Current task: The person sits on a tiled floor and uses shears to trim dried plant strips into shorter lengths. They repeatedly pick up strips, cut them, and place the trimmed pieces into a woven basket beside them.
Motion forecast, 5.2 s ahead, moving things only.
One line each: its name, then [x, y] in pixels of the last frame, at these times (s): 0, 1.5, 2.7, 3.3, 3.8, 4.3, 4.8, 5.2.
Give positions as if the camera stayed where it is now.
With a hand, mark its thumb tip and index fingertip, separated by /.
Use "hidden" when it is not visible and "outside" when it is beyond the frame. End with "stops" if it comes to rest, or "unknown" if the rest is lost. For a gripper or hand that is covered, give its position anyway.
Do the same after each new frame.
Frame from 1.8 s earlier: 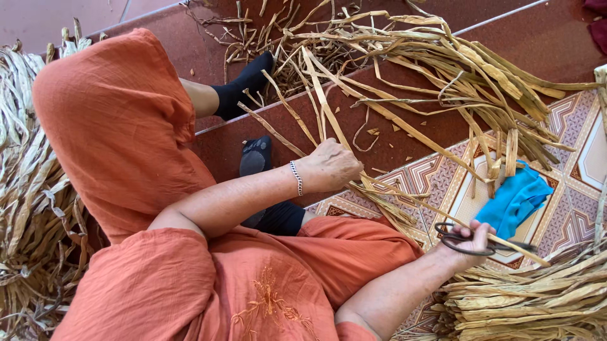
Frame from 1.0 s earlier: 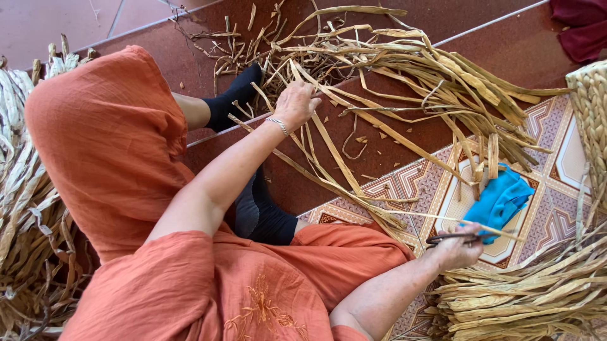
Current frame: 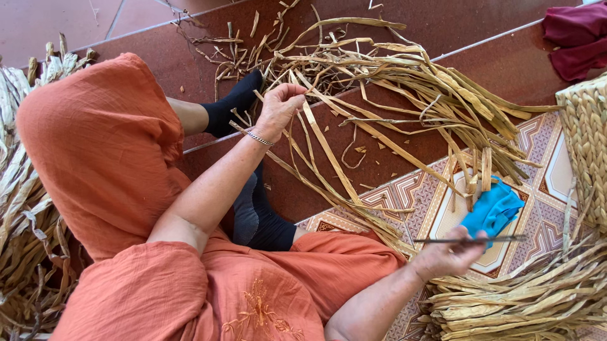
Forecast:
black metal shears: [473, 240] [319, 115] [408, 175] [477, 218] stops
small bunch of dried plant strips: [341, 202] [341, 202] [326, 190] [323, 161] [369, 172] [378, 182] stops
flat tan dried strip: [327, 150] [326, 148] [291, 133] hidden hidden hidden hidden hidden
left hand: [304, 97]/[305, 93] [312, 104]/[310, 101] [299, 182]/[322, 164] [306, 161]/[313, 157] [317, 165]/[322, 154] [405, 157]/[404, 141] [393, 143]/[393, 142] [418, 144]/[418, 136]
right hand: [465, 234]/[481, 232] [321, 126]/[328, 124] [388, 185]/[394, 165] [328, 193]/[316, 191] [416, 165]/[414, 151] [383, 166]/[388, 159] [381, 163]/[380, 153] [359, 164]/[355, 162]

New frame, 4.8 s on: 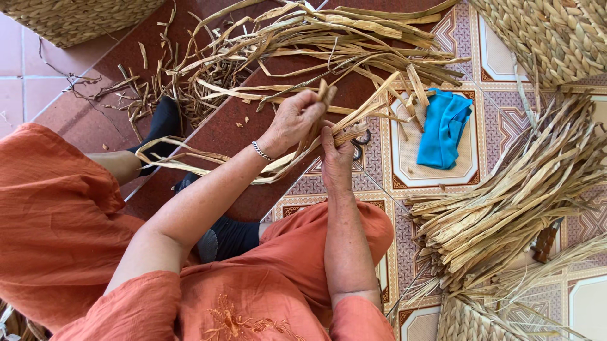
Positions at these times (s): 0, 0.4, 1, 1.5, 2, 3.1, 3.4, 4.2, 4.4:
small bunch of dried plant strips: [303, 150] [300, 149] [299, 148] [296, 147] [296, 154] [304, 141] [322, 151] [333, 174] [325, 181]
left hand: [323, 106]/[324, 104] [341, 95]/[339, 88] [335, 92]/[334, 94] [330, 109]/[329, 111] [340, 126]/[343, 122] [300, 145]/[294, 145] [302, 154]/[309, 133] [357, 140]/[358, 147] [356, 145]/[351, 159]
right hand: [325, 129]/[321, 120] [306, 140]/[303, 139] [317, 139]/[306, 140] [345, 131]/[330, 118] [347, 132]/[329, 116] [429, 143]/[411, 162] [412, 136]/[391, 153] [366, 129]/[356, 129] [369, 126]/[355, 129]

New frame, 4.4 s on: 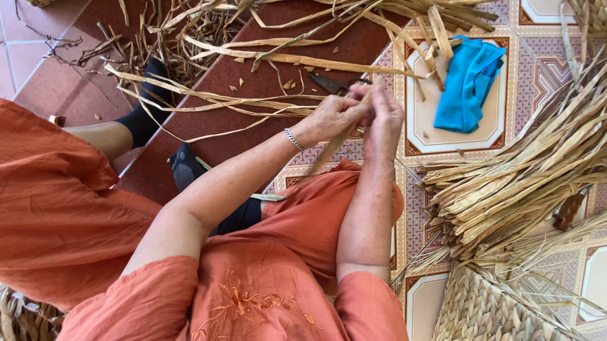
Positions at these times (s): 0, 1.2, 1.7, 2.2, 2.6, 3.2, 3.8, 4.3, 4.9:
small bunch of dried plant strips: [330, 150] [358, 148] [351, 157] [344, 155] [332, 145] [330, 135] [322, 152] [331, 148] [326, 164]
left hand: [365, 108]/[359, 124] [254, 119]/[253, 108] [310, 114]/[307, 96] [305, 98]/[304, 94] [311, 118]/[311, 114] [324, 127]/[324, 95] [364, 126]/[353, 132] [295, 167]/[289, 162] [226, 184]/[225, 181]
right hand: [380, 85]/[364, 89] [436, 114]/[424, 112] [415, 105]/[403, 107] [386, 96]/[381, 94] [400, 92]/[391, 91] [409, 93]/[402, 87] [409, 101]/[397, 101] [449, 118]/[443, 114] [458, 117]/[448, 116]

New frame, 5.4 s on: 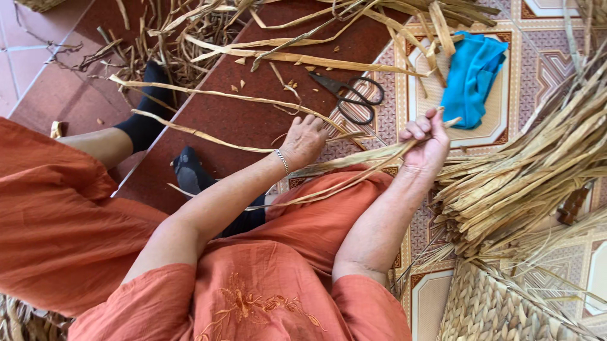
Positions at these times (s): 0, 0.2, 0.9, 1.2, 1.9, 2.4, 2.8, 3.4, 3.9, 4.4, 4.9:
small bunch of dried plant strips: [337, 170] [326, 172] [328, 169] [337, 146] [321, 153] [341, 170] [341, 169] [335, 168] [335, 170] [329, 167] [324, 163]
long narrow dried strip: [242, 98] [242, 98] [242, 98] [242, 98] [242, 98] [242, 98] [242, 98] [242, 98] [247, 94] [296, 147] [296, 178]
left hand: [322, 143]/[320, 138] [328, 121]/[326, 119] [361, 111]/[358, 116] [324, 152]/[318, 158] [248, 184]/[244, 191] [262, 134]/[269, 117] [292, 132]/[293, 116] [173, 44]/[168, 12] [304, 108]/[306, 103] [320, 130]/[317, 131] [356, 134]/[349, 141]
right hand: [444, 112]/[433, 114] [423, 98]/[406, 98] [385, 91]/[375, 96] [429, 101]/[418, 101] [453, 116]/[442, 117] [446, 103]/[432, 107] [439, 101]/[426, 106] [432, 97]/[417, 102] [426, 99]/[411, 103] [402, 93]/[395, 88] [400, 99]/[388, 102]

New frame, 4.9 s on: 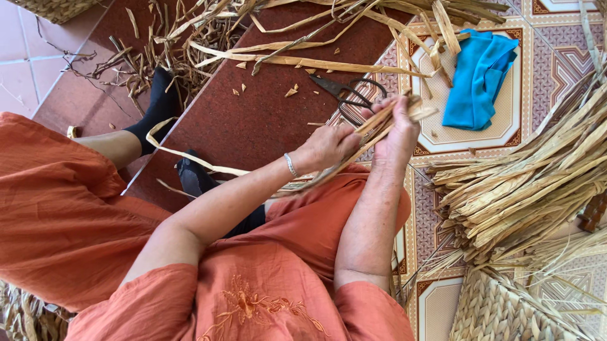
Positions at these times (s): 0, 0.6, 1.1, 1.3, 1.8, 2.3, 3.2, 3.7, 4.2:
small bunch of dried plant strips: [327, 166] [334, 160] [368, 168] [360, 175] [360, 181] [354, 183] [348, 179] [330, 178] [321, 153]
curved tan dried strip: hidden hidden hidden outside outside outside outside outside [303, 123]
left hand: [360, 136]/[354, 143] [278, 184]/[267, 185] [215, 153]/[229, 150] [195, 93]/[205, 88] [199, 80]/[196, 71] [202, 80]/[198, 76] [155, 25]/[152, 22] [184, 4]/[193, 1] [275, 120]/[277, 116]
right hand: [405, 100]/[393, 103] [472, 118]/[463, 119] [498, 117]/[485, 122] [489, 111]/[477, 117] [483, 110]/[469, 111] [473, 107]/[459, 110] [465, 102]/[452, 106] [440, 98]/[434, 92] [451, 100]/[447, 84]

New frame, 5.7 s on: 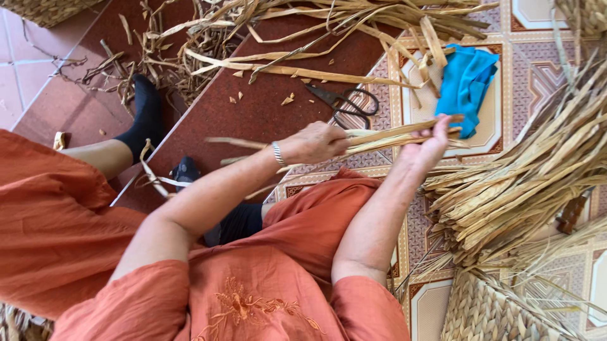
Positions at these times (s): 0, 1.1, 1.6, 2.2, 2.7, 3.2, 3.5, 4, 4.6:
black metal shears: [341, 103] [341, 103] [341, 103] [341, 103] [341, 103] [351, 97] [354, 101] [353, 104] [311, 102]
small bunch of dried plant strips: [346, 144] [346, 137] [344, 131] [267, 123] [196, 101] [98, 94] [98, 79] [101, 84] [110, 91]
left hand: [349, 143]/[340, 148] [331, 213]/[331, 208] [332, 107]/[352, 115] [207, 53]/[222, 50] outside [150, 1]/[167, 26] [149, 14]/[168, 35] [158, 32]/[171, 47] [168, 33]/[180, 48]
right hand: [453, 118]/[442, 119] [484, 130]/[472, 129] [485, 165]/[472, 162] [390, 163]/[377, 169] [245, 244]/[231, 192] [346, 113]/[355, 100] [354, 122]/[361, 105] [360, 116]/[364, 99] [312, 109]/[308, 88]

